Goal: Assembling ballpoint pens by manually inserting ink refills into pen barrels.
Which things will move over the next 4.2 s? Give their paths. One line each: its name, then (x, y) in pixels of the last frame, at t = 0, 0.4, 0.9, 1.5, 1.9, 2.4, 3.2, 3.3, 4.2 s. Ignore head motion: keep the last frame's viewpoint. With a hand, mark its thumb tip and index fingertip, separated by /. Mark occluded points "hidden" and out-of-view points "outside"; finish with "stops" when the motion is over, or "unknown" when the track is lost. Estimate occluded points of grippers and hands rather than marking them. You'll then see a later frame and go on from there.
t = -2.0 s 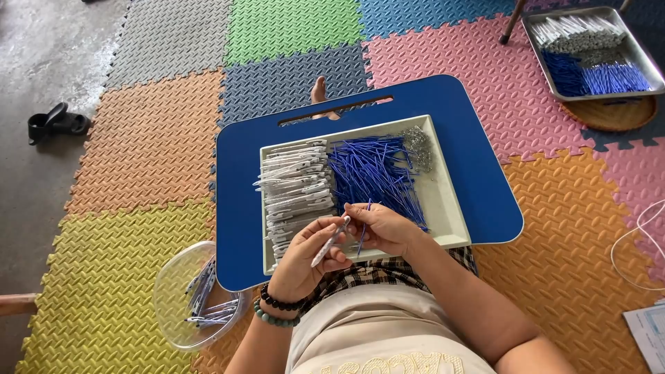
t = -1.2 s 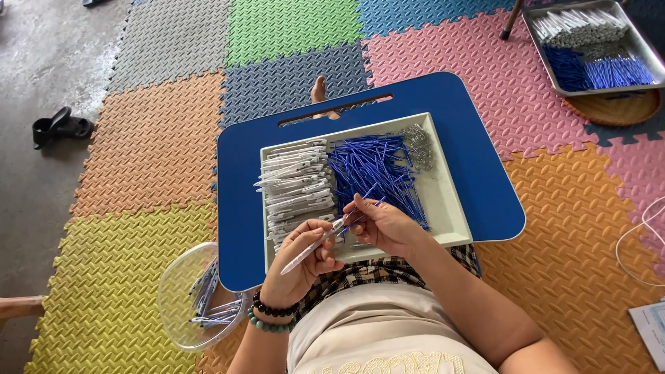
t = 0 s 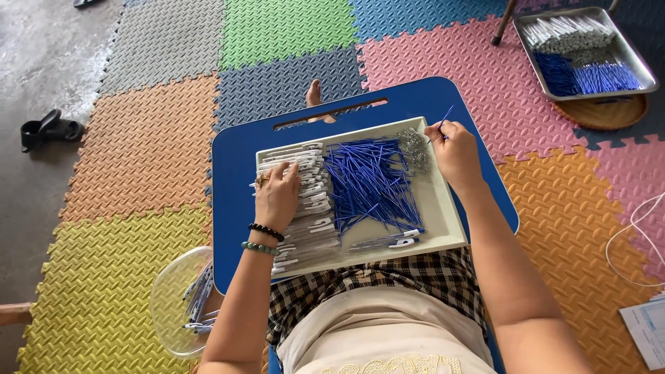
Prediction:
white and clear pen barrel: (387, 238) (387, 238) (391, 237) (350, 226) (348, 240) (351, 243) (346, 240) (343, 240) (356, 256)
blue ink refill: (439, 125) (430, 148) (416, 180) (409, 199) (392, 227) (398, 242) (395, 211) hidden hidden
left hand: (298, 178)/(298, 165) (327, 191)/(330, 180) (382, 238)/(384, 235) (345, 228)/(350, 206) (345, 246)/(354, 219) (348, 251)/(357, 226) (343, 243)/(346, 218) (339, 244)/(341, 219) (353, 260)/(361, 236)
right hand: (421, 128)/(428, 133) (381, 189)/(376, 170) (405, 188)/(409, 183) (387, 203)/(393, 201) (361, 242)/(364, 232) (358, 246)/(370, 242) (361, 217)/(371, 210) (361, 207)/(373, 180) (367, 178)/(358, 183)

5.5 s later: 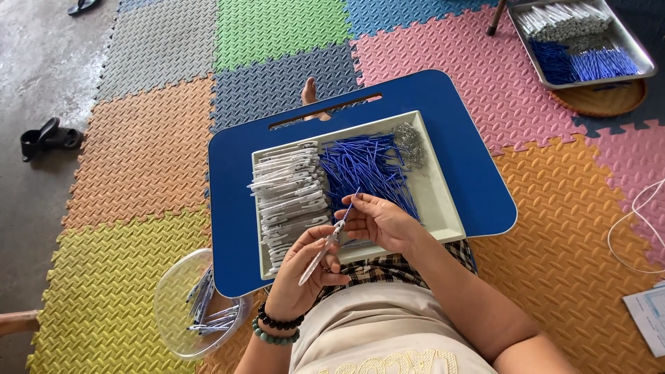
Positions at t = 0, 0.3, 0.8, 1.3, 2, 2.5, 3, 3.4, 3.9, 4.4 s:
white and clear pen barrel: (321, 253) (323, 259) (282, 189) hidden hidden hidden hidden hidden hidden hidden
white and clear pen barrel: (374, 240) (374, 240) (374, 240) (374, 240) (355, 224) (345, 240) (347, 242) (343, 240) (342, 247) (353, 256)
blue ink refill: (349, 208) (358, 203) (437, 144) (449, 141) (429, 165) (390, 247) (393, 253) (381, 266) hidden hidden
left hand: (319, 240)/(333, 227) (320, 246)/(331, 221) (276, 196)/(280, 190) (359, 227)/(363, 220) (353, 230)/(353, 214) (348, 249)/(342, 219) (350, 256)/(340, 224) (348, 251)/(343, 220) (339, 249)/(337, 222) (352, 258)/(352, 232)
right hand: (356, 197)/(345, 201) (368, 191)/(359, 192) (439, 141)/(440, 139) (450, 138)/(449, 137) (402, 174)/(411, 170) (354, 245)/(356, 240) (356, 253)/(358, 248) (354, 251)/(354, 244) (364, 215)/(373, 168) (352, 207)/(355, 211)

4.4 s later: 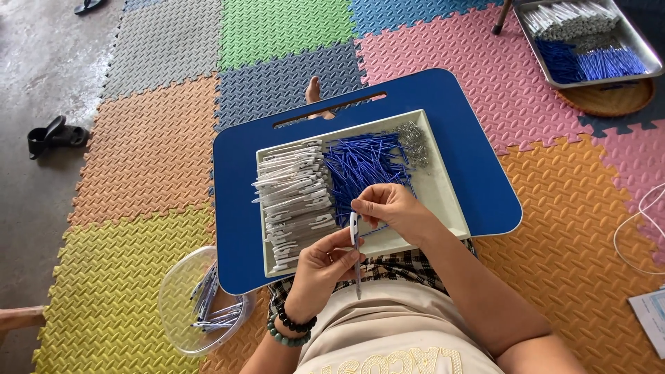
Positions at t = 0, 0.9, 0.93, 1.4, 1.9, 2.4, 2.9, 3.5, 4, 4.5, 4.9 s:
white and clear pen barrel: (356, 255) (353, 255) (353, 255) (355, 264) (354, 263) (354, 263) (288, 188) hidden hidden hidden hidden
blue ink refill: hidden hidden hidden (369, 206) (373, 206) (384, 197) (446, 136) (423, 164) (372, 181) (322, 177) (422, 174)
left hand: (355, 257)/(355, 230) (351, 250)/(356, 227) (351, 249)/(356, 227) (349, 254)/(359, 235) (348, 253)/(361, 236) (348, 252)/(362, 236) (283, 198)/(297, 184) (290, 184)/(274, 171) (232, 179)/(235, 167) (233, 180)/(231, 163) (217, 264)/(191, 263)
right hand: (355, 205)/(359, 210) (366, 193)/(360, 200) (364, 196)/(358, 206) (379, 186)/(372, 189) (377, 198)/(368, 204) (387, 187)/(378, 191) (446, 128)/(439, 134) (419, 156)/(416, 161) (374, 175)/(364, 185) (316, 184)/(319, 167) (425, 161)/(416, 178)

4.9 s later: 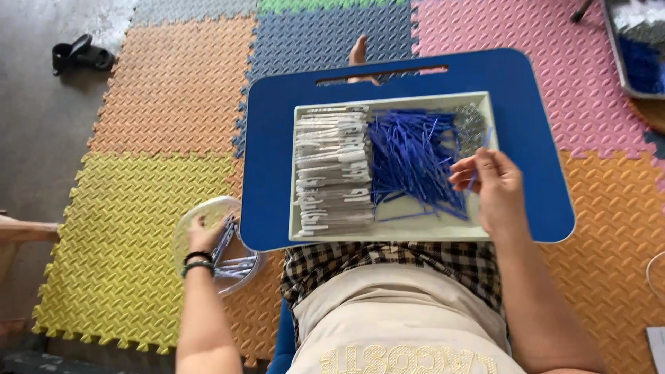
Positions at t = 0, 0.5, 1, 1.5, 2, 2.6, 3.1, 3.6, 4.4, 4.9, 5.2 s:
bunch of assembled pens: (229, 255) (231, 244) (226, 235) (235, 236) (236, 234) (241, 239) (162, 238) (468, 201) (500, 187) (515, 185) (496, 187)
blue ink refill: (479, 162) (488, 173) (490, 165) (479, 168) (477, 168) hidden hidden hidden hidden hidden (479, 158)
left hand: (233, 215)/(205, 210) (255, 236)/(221, 214) (231, 216)/(227, 212) (248, 273)/(247, 217) (245, 258)/(242, 219) (242, 243)/(244, 239) (161, 230)/(148, 228) (394, 233)/(404, 204) (414, 220)/(410, 211) (417, 220)/(412, 214) (401, 213)/(402, 189)
right hand: (485, 149)/(470, 165) (490, 162)/(475, 176) (491, 156)/(479, 169) (481, 158)/(469, 171) (479, 157)/(467, 171) (430, 203)/(429, 200) (426, 199)/(430, 191) (467, 190)/(473, 190) (449, 207)/(457, 199) (457, 166)/(461, 169) (482, 154)/(485, 147)

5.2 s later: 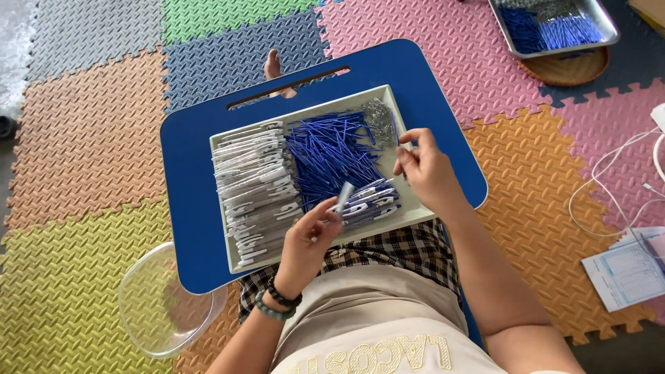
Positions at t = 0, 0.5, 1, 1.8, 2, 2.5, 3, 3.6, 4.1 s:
white and clear pen barrel: (339, 208) (333, 225) (333, 226) (332, 224) (339, 232) (340, 248) (317, 239) (309, 245) (302, 250)
blue ink refill: (399, 156) (375, 191) (372, 218) (372, 213) (373, 189) (402, 135) hidden hidden hidden
left hand: (340, 225)/(336, 201) (338, 233)/(328, 203) (339, 235)/(328, 206) (338, 234)/(325, 204) (345, 237)/(334, 206) (343, 260)/(346, 226) (318, 229)/(312, 206) (308, 222)/(313, 220) (303, 227)/(308, 223)
right hand: (400, 152)/(402, 144) (349, 205)/(346, 203) (335, 221)/(339, 215) (341, 214)/(343, 211) (339, 189)/(342, 190) (374, 138)/(368, 144) (331, 176)/(331, 155) (329, 201)/(326, 211) (341, 187)/(330, 196)

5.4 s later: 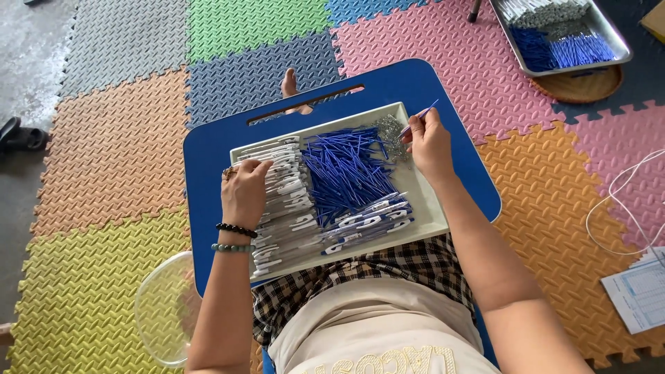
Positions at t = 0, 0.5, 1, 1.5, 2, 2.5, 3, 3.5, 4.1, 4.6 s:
white and clear pen barrel: hidden hidden (341, 217) (334, 227) (337, 229) (335, 226) (332, 237) (339, 252) (329, 253) (327, 257)
blue ink refill: (418, 118) (434, 113) (426, 150) (377, 207) (379, 226) (367, 244) hidden hidden hidden hidden
left hand: (262, 173)/(273, 163) (338, 221)/(339, 217) (336, 224)/(342, 211) (331, 234)/(331, 210) (333, 239)/(332, 215) (335, 236)/(333, 213) (333, 239)/(332, 217) (338, 257)/(343, 233) (328, 255)/(335, 237) (322, 248)/(326, 227)
right hand: (413, 113)/(411, 122) (432, 114)/(419, 122) (404, 159)/(408, 157) (343, 219)/(350, 213) (337, 226)/(344, 223) (337, 230)/(339, 229) (339, 188)/(343, 170) (345, 175)/(339, 181) (345, 163)/(346, 160) (340, 191)/(335, 199)

